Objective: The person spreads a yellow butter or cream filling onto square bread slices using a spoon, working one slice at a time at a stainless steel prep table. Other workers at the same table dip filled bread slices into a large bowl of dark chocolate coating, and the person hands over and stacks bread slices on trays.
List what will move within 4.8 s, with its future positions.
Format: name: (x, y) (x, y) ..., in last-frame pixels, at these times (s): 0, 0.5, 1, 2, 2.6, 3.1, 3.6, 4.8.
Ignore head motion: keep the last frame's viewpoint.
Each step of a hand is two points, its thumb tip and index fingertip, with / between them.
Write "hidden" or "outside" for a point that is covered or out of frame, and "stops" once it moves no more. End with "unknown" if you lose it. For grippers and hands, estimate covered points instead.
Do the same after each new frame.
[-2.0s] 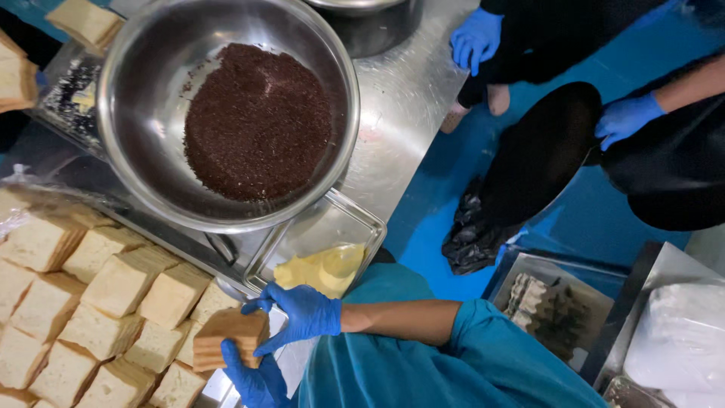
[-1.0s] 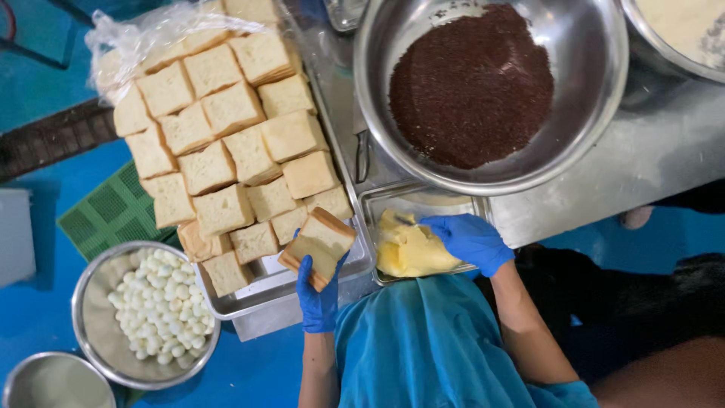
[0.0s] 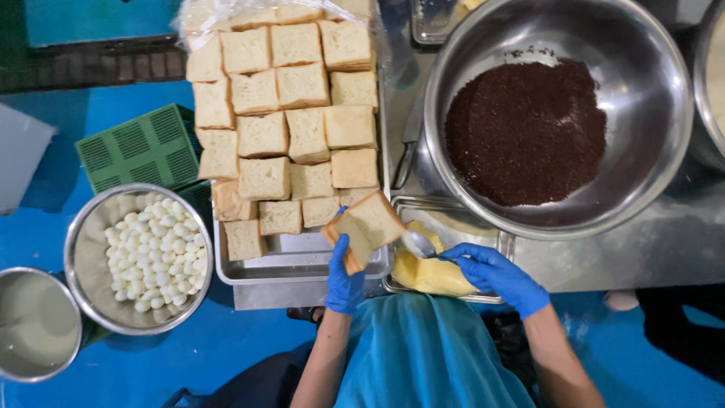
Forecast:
metal spoon: (424, 247) (407, 233) (443, 229) (407, 264) (416, 258) hidden hidden (455, 230)
split bread slice with brown crust: (364, 230) (382, 237) (354, 237) (387, 238) (427, 234) (605, 246) (656, 253) hidden
left hand: (344, 239)/(343, 217) (368, 241)/(356, 212) (329, 244)/(332, 220) (348, 232)/(360, 208) (383, 221)/(390, 198) (528, 203)/(551, 197) (600, 219)/(616, 212) (266, 239)/(215, 226)
right hand: (457, 262)/(441, 259) (443, 261)/(421, 241) (461, 245)/(451, 237) (439, 275)/(423, 260) (453, 283)/(440, 270) (479, 291)/(473, 278) (491, 287)/(486, 272) (478, 266)/(472, 249)

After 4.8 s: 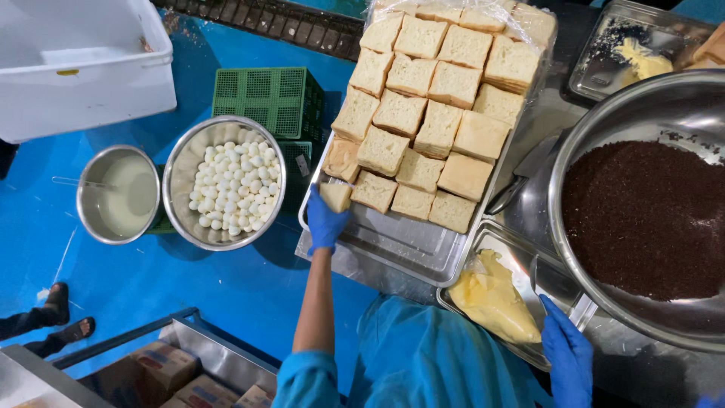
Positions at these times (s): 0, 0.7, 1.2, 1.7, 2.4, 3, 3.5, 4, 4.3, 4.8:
metal spoon: (535, 278) (452, 241) (496, 246) (504, 255) (507, 265) (491, 290) (488, 277) (473, 288) (477, 276) (496, 297)
split white bread slice: (335, 196) (430, 267) (462, 278) (457, 284) (396, 283) (417, 248) (460, 259) (461, 258) (465, 259) (436, 242)
left hand: (351, 206)/(316, 175) (438, 260)/(435, 240) (459, 274)/(455, 250) (432, 277)/(444, 255) (373, 286)/(384, 261) (398, 241)/(411, 222) (444, 254)/(451, 229) (450, 258)/(454, 229) (452, 258)/(456, 230) (415, 234)/(425, 216)
right hand: (547, 322)/(545, 303) (441, 280)/(452, 259) (469, 284)/(483, 262) (502, 296)/(502, 277) (521, 277)/(511, 269) (508, 302)/(500, 295) (503, 315)/(501, 295) (501, 316)/(491, 294) (499, 313)/(491, 293) (515, 306)/(506, 298)

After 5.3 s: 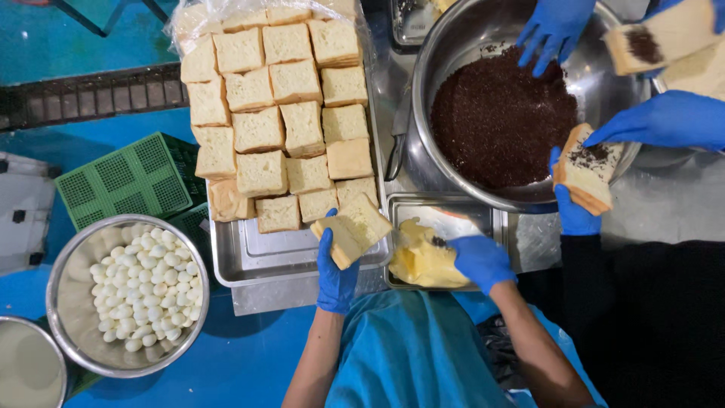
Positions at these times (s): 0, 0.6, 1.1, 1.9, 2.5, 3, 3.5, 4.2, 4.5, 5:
metal spoon: (439, 241) (411, 231) (381, 245) (397, 262) (383, 242) (435, 286) (497, 312) (494, 268) (467, 254) (452, 253)
split white bread slice: (351, 230) (367, 229) (381, 225) (377, 231) (383, 225) (425, 237) (486, 232) stops
split white bread slice: (278, 213) (278, 213) (278, 213) (278, 213) (278, 213) (278, 213) (278, 213) (278, 213) (260, 214) (262, 181)
left hand: (327, 235)/(332, 213) (339, 230)/(350, 209) (341, 224)/(367, 201) (336, 228)/(365, 204) (339, 220)/(368, 199) (410, 215)/(421, 206) (499, 216)/(481, 197) (280, 215)/(250, 202) (264, 191)/(221, 170) (286, 183)/(240, 174)
right hand: (459, 254)/(449, 250) (438, 259)/(425, 247) (415, 265)/(404, 251) (425, 272)/(412, 260) (415, 264)/(404, 252) (471, 319)/(459, 305) (512, 343)/(503, 328) (508, 296)/(497, 281) (486, 281)/(475, 269) (468, 281)/(459, 268)

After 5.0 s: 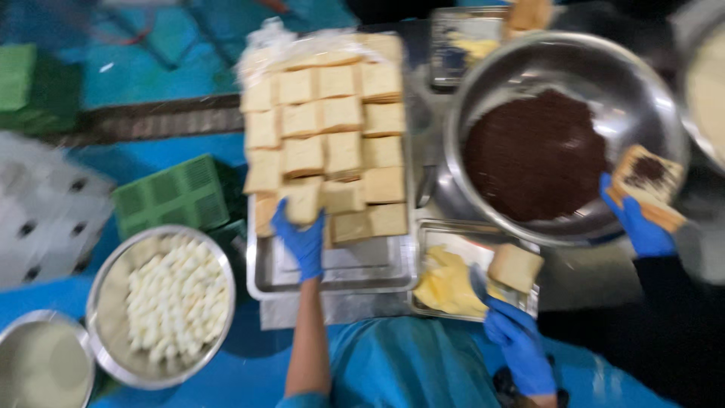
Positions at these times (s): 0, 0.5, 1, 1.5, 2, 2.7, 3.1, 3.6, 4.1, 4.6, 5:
metal spoon: (479, 284) (461, 252) (489, 239) (456, 237) (458, 259) (457, 274) (456, 283) (435, 266) (458, 290) (467, 276) (461, 287)
split white bread slice: (301, 202) (417, 262) (440, 268) (430, 278) (357, 274) (392, 292) (385, 280) (412, 266) (402, 263) (380, 261) (385, 259)
left hand: (323, 205)/(284, 194) (403, 269)/(427, 264) (445, 285)/(422, 245) (409, 270)/(424, 248) (334, 272)/(349, 256) (375, 290)/(383, 273) (369, 282)/(372, 259) (399, 271)/(389, 245) (381, 262)/(382, 241) (350, 258)/(359, 235) (357, 257)/(363, 236)
right hand: (496, 315)/(487, 300) (422, 296)/(451, 262) (449, 291)/(468, 273) (453, 272)/(458, 264) (476, 272)/(466, 264) (479, 276)/(471, 275) (479, 284)/(471, 284) (465, 290)/(454, 276) (487, 299)/(476, 289) (490, 277)/(478, 273) (495, 297)/(480, 290)

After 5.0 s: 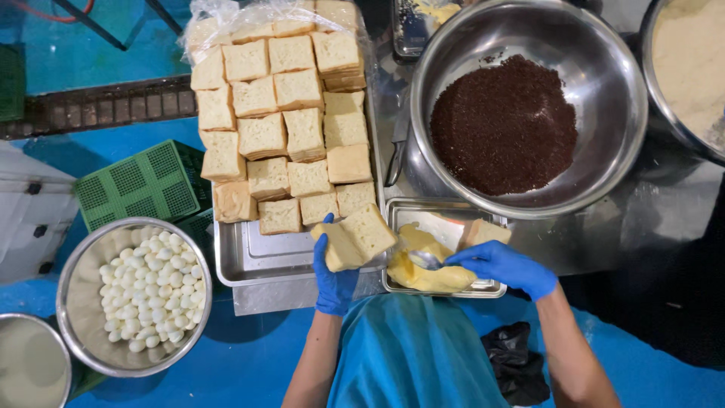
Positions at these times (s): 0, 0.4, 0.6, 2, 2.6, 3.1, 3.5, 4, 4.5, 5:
metal spoon: (429, 262) (378, 261) (406, 261) (404, 256) (421, 236) (427, 227) (423, 224) (462, 210) (484, 247) (513, 239)
split white bread slice: (353, 238) (374, 238) (381, 237) (420, 225) (389, 223) (393, 228) (406, 231) (428, 240) (494, 250) (525, 242)
left hand: (323, 238)/(330, 216) (342, 237)/(350, 213) (344, 234)/(355, 210) (352, 216)/(363, 197) (354, 214)/(371, 198) (356, 216)/(377, 200) (363, 218)/(384, 203) (374, 220)/(403, 206) (460, 253)/(438, 213) (495, 242)/(465, 216)
right hand: (462, 270)/(449, 264) (418, 279)/(407, 268) (429, 281)/(418, 266) (420, 270)/(407, 257) (455, 259)/(436, 240) (463, 262)/(442, 240) (466, 264)/(445, 241) (464, 249)/(462, 251) (465, 273)/(464, 272) (509, 251)/(500, 242)

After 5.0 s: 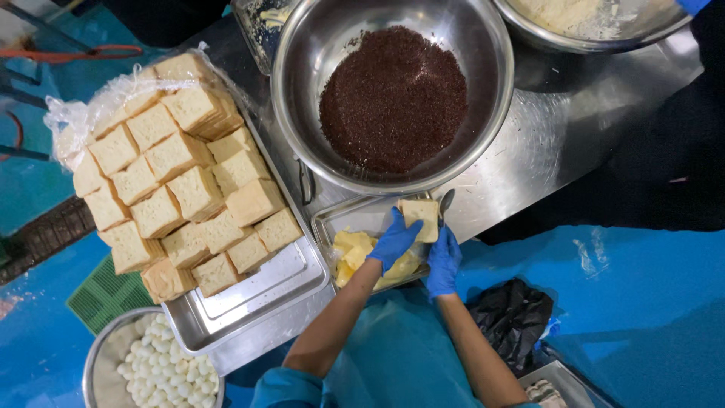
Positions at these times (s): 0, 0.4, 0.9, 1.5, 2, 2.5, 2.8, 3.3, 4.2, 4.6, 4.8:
metal spoon: (446, 204) (479, 203) (484, 234) (501, 226) (548, 232) (484, 255) (485, 254) (452, 247) (388, 235) (399, 228) (402, 239)
split white bread slice: (419, 219) (406, 222) (396, 227) stops
bread slice with tan crust top: (167, 280) (167, 280) (167, 280) (167, 280) (167, 280) (170, 267) (178, 275) (311, 280) (310, 278) (308, 274) (303, 273)
small steel tray of butter: (379, 241) (379, 241) (381, 239) (408, 227) stops
left hand: (430, 214)/(401, 197) (416, 223)/(386, 200) (365, 294)/(360, 279) (394, 280)/(393, 279) (286, 261)/(276, 253) (193, 257)/(129, 262) (203, 275)/(143, 275) (301, 288)/(286, 262) (293, 288)/(288, 266) (289, 286)/(284, 265) (286, 286)/(279, 266)
right hand: (445, 217)/(437, 211) (461, 219)/(464, 207) (445, 241)/(464, 242) (479, 220)/(495, 211) (500, 221)/(516, 226) (500, 214)/(470, 202) (479, 208)/(458, 199) (342, 293)/(351, 270) (410, 258)/(402, 252) (419, 241)/(415, 237) (420, 243)/(416, 241)

